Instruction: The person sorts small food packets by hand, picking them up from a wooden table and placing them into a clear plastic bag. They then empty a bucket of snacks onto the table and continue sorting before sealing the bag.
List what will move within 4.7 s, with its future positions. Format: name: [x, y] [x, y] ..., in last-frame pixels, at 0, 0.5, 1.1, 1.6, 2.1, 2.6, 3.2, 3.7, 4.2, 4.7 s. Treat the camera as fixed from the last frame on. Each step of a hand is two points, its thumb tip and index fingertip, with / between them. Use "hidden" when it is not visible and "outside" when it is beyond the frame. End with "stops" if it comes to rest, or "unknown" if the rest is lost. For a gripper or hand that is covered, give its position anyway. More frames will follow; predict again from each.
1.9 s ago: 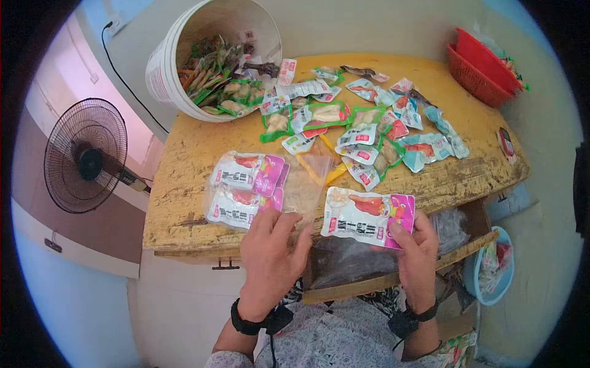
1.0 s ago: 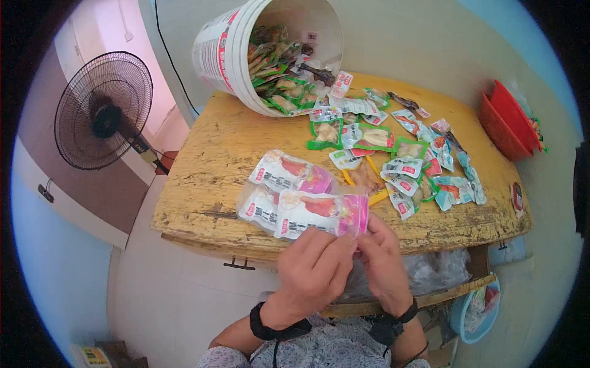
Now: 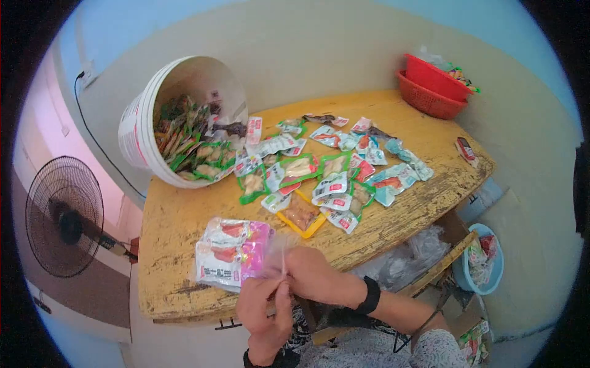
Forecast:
pink and white snack packet: [272, 145] [272, 145] [272, 145] [272, 145] [265, 147] [277, 130] [290, 286] [320, 320] [336, 320] [334, 305]
left hand: [281, 284]/[280, 280] [289, 282]/[286, 279] [298, 302]/[280, 272] [283, 299]/[272, 267] [272, 296]/[266, 267] [278, 304]/[261, 274] [308, 307]/[285, 283] [339, 327]/[318, 310] [335, 326]/[322, 304] [338, 311]/[320, 292]
right hand: [276, 278]/[280, 271] [326, 289]/[317, 281] [354, 273]/[344, 264] [302, 147]/[295, 137] [286, 157]/[266, 141] [288, 129]/[289, 123] [332, 303]/[319, 282] [345, 330]/[332, 310] [368, 328]/[362, 315] [352, 325]/[350, 309]

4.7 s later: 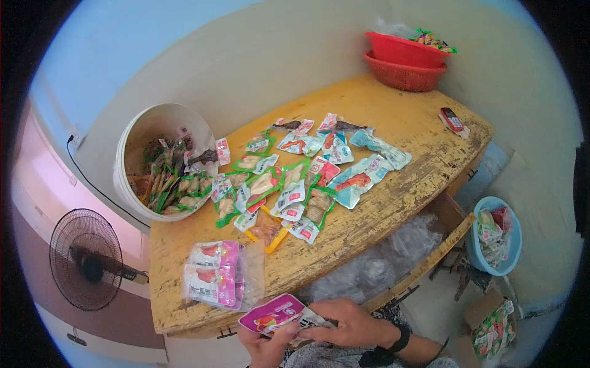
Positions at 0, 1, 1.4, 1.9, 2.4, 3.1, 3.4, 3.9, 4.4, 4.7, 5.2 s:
clear plastic zip bag: [223, 275] [223, 275] [223, 275] [223, 275] [223, 275] [221, 276] [222, 275] [216, 274] stops
pink and white snack packet: [284, 317] [320, 291] [321, 285] [321, 285] [328, 313] [332, 282] [311, 280] [278, 274] [219, 266] [213, 262] [201, 262]
left hand: [288, 323]/[271, 305] [316, 324]/[306, 303] [325, 320]/[317, 301] [322, 320]/[318, 307] [313, 345]/[304, 333] [267, 307]/[234, 286] [255, 299]/[240, 290] [239, 298]/[232, 294] [236, 298]/[225, 289] [241, 297]/[231, 290] [243, 298]/[236, 292]
right hand: [304, 337]/[305, 321] [330, 303]/[333, 292] [325, 297]/[328, 295] [326, 296]/[329, 293] [349, 313]/[342, 270] [358, 276]/[359, 262] [337, 279]/[335, 264] [297, 277]/[297, 260] [231, 277]/[229, 256] [226, 282]/[220, 251] [217, 279]/[215, 259]

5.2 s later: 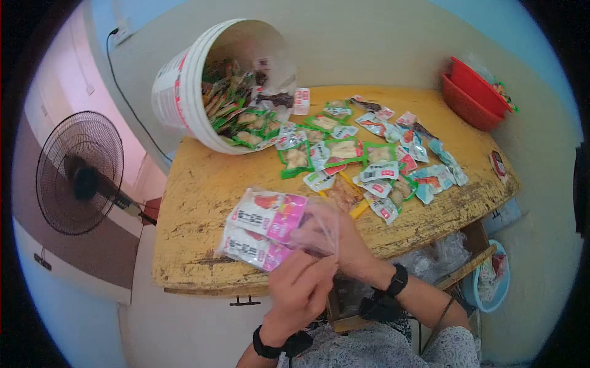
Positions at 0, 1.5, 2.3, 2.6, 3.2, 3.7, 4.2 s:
clear plastic zip bag: [278, 232] [291, 233] stops
handful of green and white snack packets: hidden hidden hidden hidden [266, 96] [243, 103] [238, 100]
light blue snack packet: [431, 181] [448, 175] [443, 185] stops
left hand: [331, 268]/[333, 259] [299, 235]/[299, 220] [291, 187]/[286, 179] [285, 171]/[282, 164] [294, 158]/[289, 155] [238, 141]/[229, 136] [224, 128]/[223, 126]
right hand: [295, 239]/[293, 214] [438, 192]/[435, 178] [436, 238]/[437, 216] [436, 235]/[438, 210] [437, 236]/[438, 212] [438, 234]/[437, 211] [440, 232]/[437, 211]

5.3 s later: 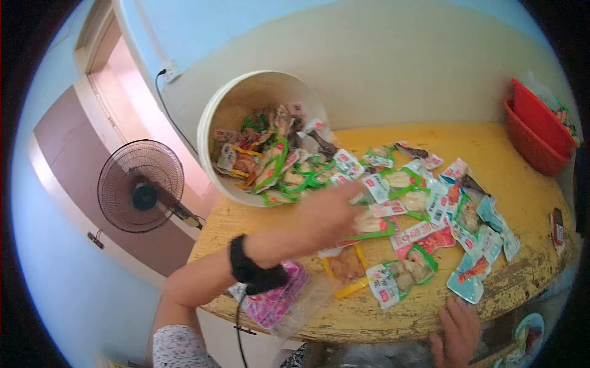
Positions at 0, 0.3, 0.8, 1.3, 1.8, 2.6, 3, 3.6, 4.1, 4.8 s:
handful of green and white snack packets: [369, 187] [391, 180] [391, 180] [391, 180] hidden hidden hidden hidden hidden hidden
handful of green and yellow snack packets: [271, 166] [280, 150] [280, 144] [331, 166] [402, 187] [405, 189] [405, 189] [405, 189] [405, 189] hidden
small bunch of yellow and green snack packets: hidden hidden hidden hidden hidden hidden hidden [282, 130] [306, 162] [415, 173]
left hand: [347, 227]/[361, 209] [275, 189]/[280, 147] [271, 183]/[280, 145] [322, 199]/[344, 157] [392, 216]/[412, 159] [310, 154]/[299, 122] [291, 158]/[280, 116] [288, 159]/[291, 143] [310, 200]/[329, 172] [408, 232]/[435, 190]

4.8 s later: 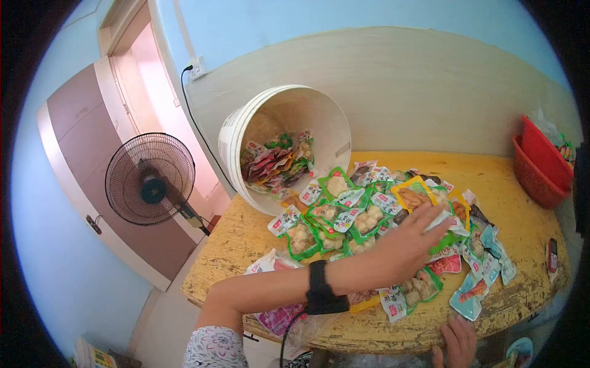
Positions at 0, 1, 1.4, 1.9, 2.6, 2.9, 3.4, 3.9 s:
white plastic bucket: [285, 150] [289, 151] [293, 149] [287, 136] [374, 144] [357, 134] [296, 137] [298, 136]
small bunch of yellow and green snack packets: [426, 200] [442, 208] stops
left hand: [423, 253]/[451, 217] [216, 158]/[214, 156] [219, 151]/[225, 153] [213, 127]/[216, 124] [362, 59]/[360, 53] [310, 54]/[311, 52] [203, 121]/[208, 117] [175, 144]/[180, 135]
right hand: [439, 345]/[445, 324] [433, 342]/[439, 323] [432, 342]/[443, 329] [434, 343]/[443, 327] [437, 346]/[446, 331] [422, 338]/[424, 323] [384, 246]/[386, 228] [341, 226]/[342, 211]

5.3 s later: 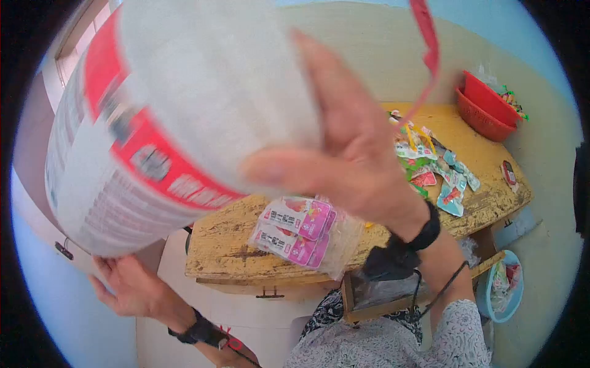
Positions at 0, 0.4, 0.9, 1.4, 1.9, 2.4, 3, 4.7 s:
white plastic bucket: [175, 115] [95, 250] [132, 334] [195, 331] [231, 333] [243, 329] [251, 336] hidden
left hand: [92, 270]/[88, 245] [126, 359]/[118, 343] [215, 366]/[218, 360] [249, 363]/[259, 355] [257, 351]/[263, 347] [266, 344]/[269, 341] [273, 345]/[283, 346] unknown
right hand: [252, 173]/[259, 44] outside/[67, 324] outside [225, 357]/[215, 357] [261, 346]/[259, 347] [255, 344]/[247, 343] [310, 332]/[303, 327] unknown

